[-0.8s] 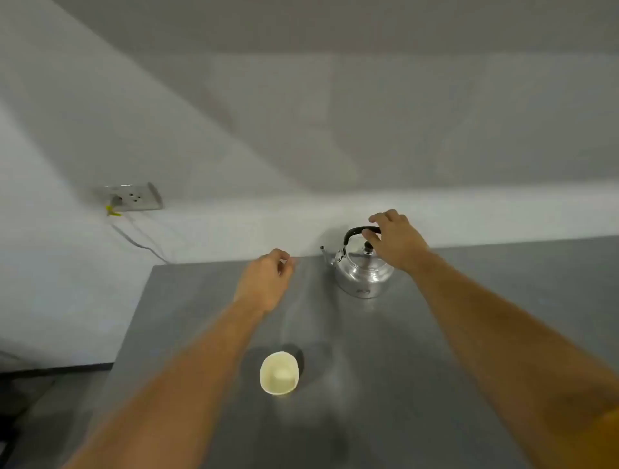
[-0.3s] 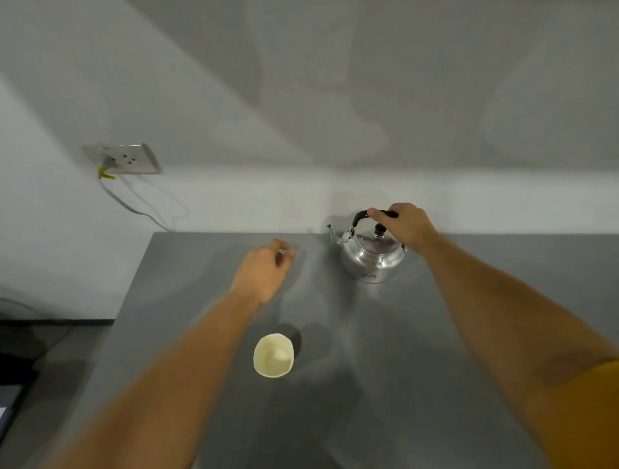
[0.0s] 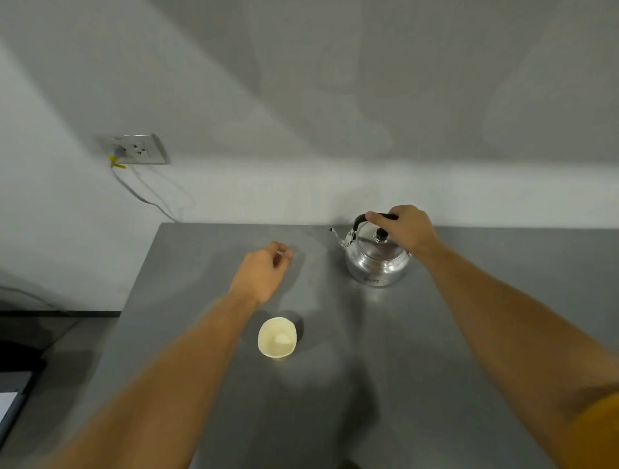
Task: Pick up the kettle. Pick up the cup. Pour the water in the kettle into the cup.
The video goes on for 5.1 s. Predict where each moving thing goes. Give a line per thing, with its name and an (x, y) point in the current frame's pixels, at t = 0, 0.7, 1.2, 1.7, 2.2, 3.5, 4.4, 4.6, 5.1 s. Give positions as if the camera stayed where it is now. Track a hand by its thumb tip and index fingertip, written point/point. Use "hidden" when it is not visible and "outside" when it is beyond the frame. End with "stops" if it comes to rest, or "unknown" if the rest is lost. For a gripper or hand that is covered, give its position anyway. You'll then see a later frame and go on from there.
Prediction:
silver kettle with black handle: (376, 257) (365, 339) (358, 375) (359, 371) (353, 357) (356, 354) (359, 352) (359, 352) (356, 361)
left hand: (288, 250)/(286, 252) (290, 360)/(272, 324) (296, 365)/(281, 337) stops
right hand: (368, 212)/(390, 231) (352, 282)/(390, 301) (323, 316)/(371, 333) (298, 320)/(344, 328) (291, 318)/(330, 324) (289, 318)/(324, 323) (285, 317)/(319, 318) (288, 316)/(321, 319) (297, 318)/(333, 323)

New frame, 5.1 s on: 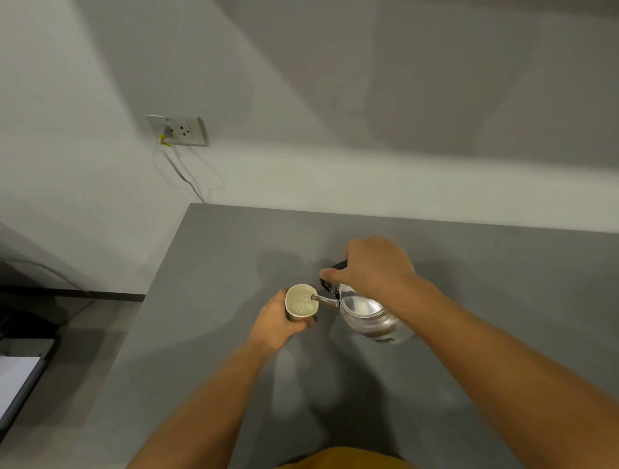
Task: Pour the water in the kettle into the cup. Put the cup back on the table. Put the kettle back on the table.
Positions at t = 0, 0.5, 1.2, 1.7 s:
silver kettle with black handle: (375, 308) (381, 315) (396, 259) (384, 220)
left hand: (317, 322)/(303, 298) (321, 318)/(303, 292) (298, 241)/(297, 258) (308, 222)/(307, 234)
right hand: (325, 272)/(358, 275) (347, 271)/(390, 279) (411, 205)/(427, 224) (405, 182)/(407, 197)

